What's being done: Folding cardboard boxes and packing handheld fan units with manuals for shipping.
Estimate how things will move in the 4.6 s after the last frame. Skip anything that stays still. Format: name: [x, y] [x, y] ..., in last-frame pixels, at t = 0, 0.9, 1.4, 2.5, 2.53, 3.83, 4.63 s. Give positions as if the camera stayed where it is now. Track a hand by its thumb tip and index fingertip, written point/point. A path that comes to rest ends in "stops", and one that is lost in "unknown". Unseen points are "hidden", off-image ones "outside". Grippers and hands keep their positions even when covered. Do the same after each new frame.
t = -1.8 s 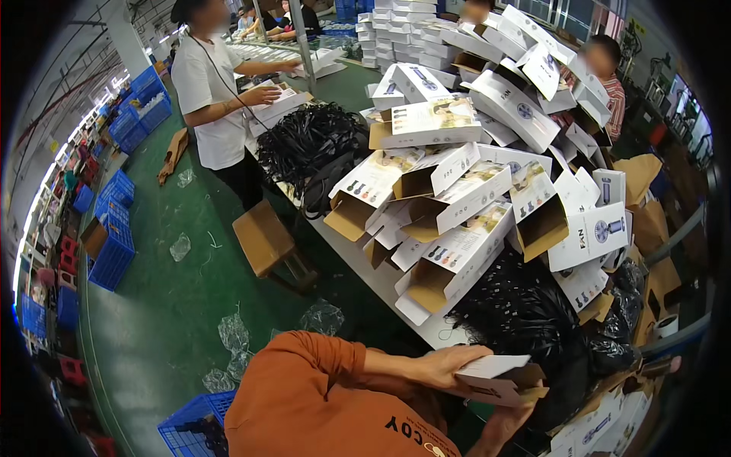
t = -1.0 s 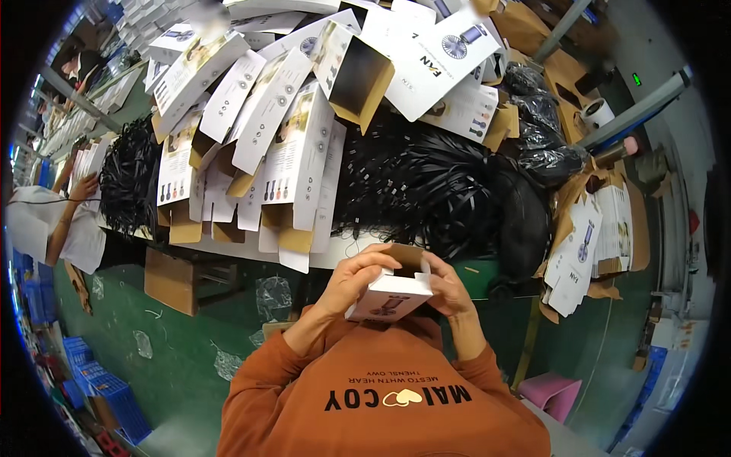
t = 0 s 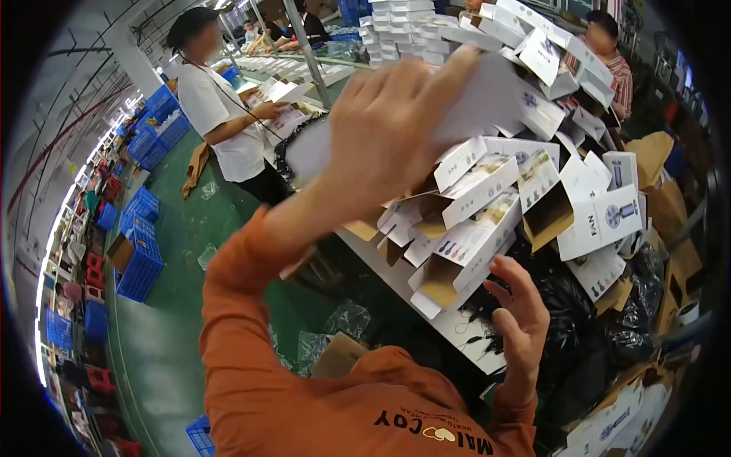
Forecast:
white fan box: [440, 114] hidden hidden [473, 106] stops
white fan box: hidden [604, 422] [595, 423] [425, 376] [425, 375] [468, 375] [475, 378]
left hand: [443, 124]/[466, 60] [609, 399]/[609, 396] [597, 398]/[607, 385] [464, 378]/[465, 358] [454, 385]/[458, 363] [472, 359]/[484, 360] [454, 388]/[478, 342]
right hand: [494, 313]/[502, 266] [593, 440]/[598, 447] [590, 443]/[596, 447] [471, 392]/[473, 382] [470, 395]/[474, 383] [502, 369]/[498, 352] [517, 369]/[507, 356]

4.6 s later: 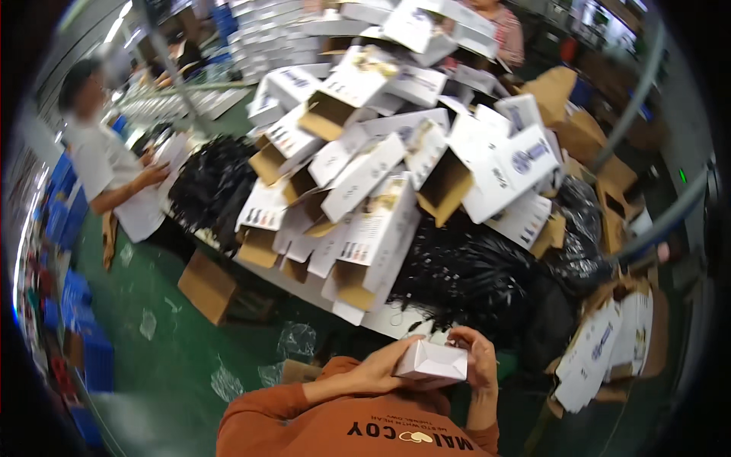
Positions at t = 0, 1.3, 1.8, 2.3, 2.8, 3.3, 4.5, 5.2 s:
white fan box: [432, 363] hidden [407, 122] stops
white fan box: hidden [576, 345] [400, 367] [390, 377] [464, 344] [436, 347] [437, 369] outside
left hand: [413, 382]/[419, 331] [578, 327]/[588, 314] [426, 351]/[441, 337] [410, 386]/[423, 351] [435, 369]/[443, 318] [422, 340]/[426, 312] [421, 379]/[435, 332] [530, 328]/[541, 321]
right hand: [469, 344]/[455, 334] [596, 374]/[600, 371] [476, 369]/[478, 356] [441, 377]/[438, 367] [493, 361]/[502, 334] [450, 351]/[458, 323] [491, 351]/[473, 334] [580, 376]/[594, 378]

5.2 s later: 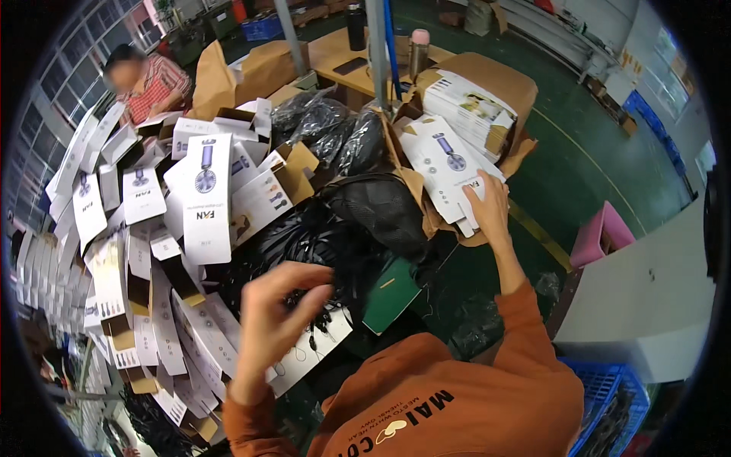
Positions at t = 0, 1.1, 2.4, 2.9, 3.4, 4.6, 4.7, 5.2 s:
stack of flat fan boxes: [448, 169] [454, 128] [356, 139] [373, 161] [370, 160] [227, 106] [157, 161] [208, 182]
left hand: [315, 284]/[316, 267] [355, 370]/[354, 368] [325, 414]/[326, 414] [320, 431]/[319, 430] [323, 439]/[317, 437] [213, 443]/[217, 446] [210, 448]/[219, 450] outside/[260, 450]
right hand: [465, 192]/[480, 174] [484, 142]/[482, 139] [349, 158]/[359, 157] [381, 180]/[388, 179] [388, 182]/[389, 180] [262, 121]/[266, 121] [180, 184]/[187, 170] [227, 201]/[229, 193]

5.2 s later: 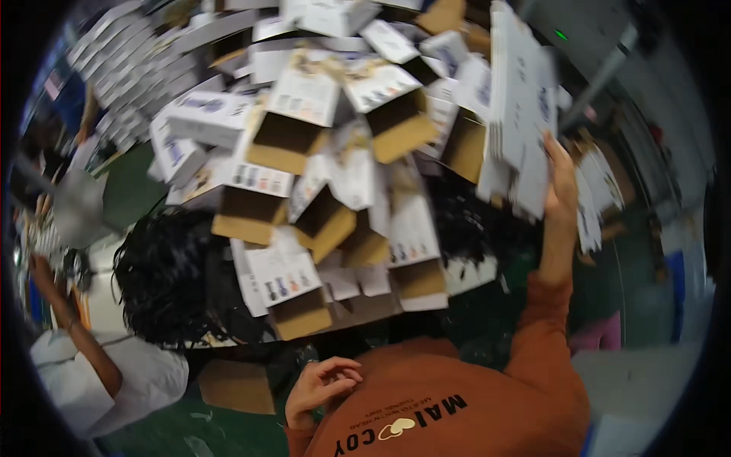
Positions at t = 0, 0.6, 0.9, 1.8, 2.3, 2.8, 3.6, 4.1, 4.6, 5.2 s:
stack of flat fan boxes: [520, 109] [508, 176] [515, 177] [528, 174] [521, 180] [515, 181] [507, 181] [509, 179] [505, 181] [510, 186]
left hand: [351, 382]/[356, 370] [423, 383]/[420, 371] [432, 390]/[429, 380] [433, 388]/[432, 375] [430, 382]/[430, 370] [429, 381]/[427, 370] [429, 378]/[429, 369] stops
right hand: [545, 136]/[536, 131] [520, 186]/[522, 190] [522, 189]/[537, 189] [550, 178]/[540, 172] [542, 192]/[533, 189] [532, 194]/[525, 190] [522, 199]/[516, 197] [522, 197]/[516, 195] [522, 198]/[514, 199] [524, 203]/[516, 203]

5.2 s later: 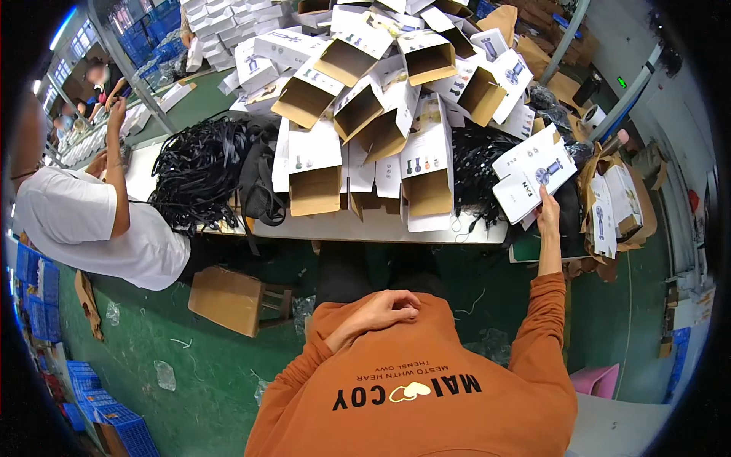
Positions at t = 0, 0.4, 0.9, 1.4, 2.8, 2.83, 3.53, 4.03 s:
stack of flat fan boxes: [533, 174] [561, 166] [539, 175] stops
white fan box: hidden hidden [363, 251] [372, 230] [330, 306] [330, 307] [316, 273] [355, 240]
left hand: [416, 312]/[419, 306] [411, 276]/[419, 259] [362, 244]/[363, 224] [378, 232]/[382, 208] [362, 278]/[345, 264] [365, 284]/[345, 266] [335, 290]/[326, 260] [351, 252]/[339, 236]
right hand: [543, 184]/[536, 187] [574, 192]/[571, 180] [439, 221]/[425, 220] [431, 230]/[430, 219] [385, 264]/[381, 261] [385, 266]/[382, 262] [376, 246]/[368, 233] [374, 233]/[369, 224]

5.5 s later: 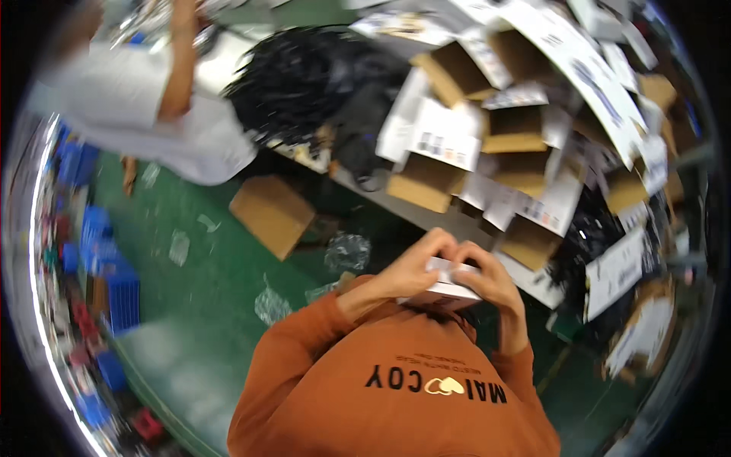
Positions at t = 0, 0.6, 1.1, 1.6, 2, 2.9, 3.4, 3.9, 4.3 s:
white fan box: [443, 286] [412, 247] [342, 42] [382, 47] [371, 65] stops
flat white fan box: hidden hidden hidden hidden [632, 282] [614, 267] [638, 282] [454, 234] [398, 296]
left hand: [434, 270]/[448, 257] [408, 275]/[394, 217] [323, 103]/[273, 69] [365, 91]/[351, 68] [499, 114]/[502, 110] [583, 252]/[595, 244] [598, 279]/[609, 266] [501, 188]/[503, 167] [445, 274]/[443, 252]
right hand: [454, 277]/[456, 268] [447, 303]/[454, 231] [435, 252]/[433, 219] [547, 246]/[545, 233] [621, 197]/[615, 201] [603, 276]/[608, 286] [635, 310]/[638, 302] [518, 277]/[515, 251] [461, 280]/[454, 277]

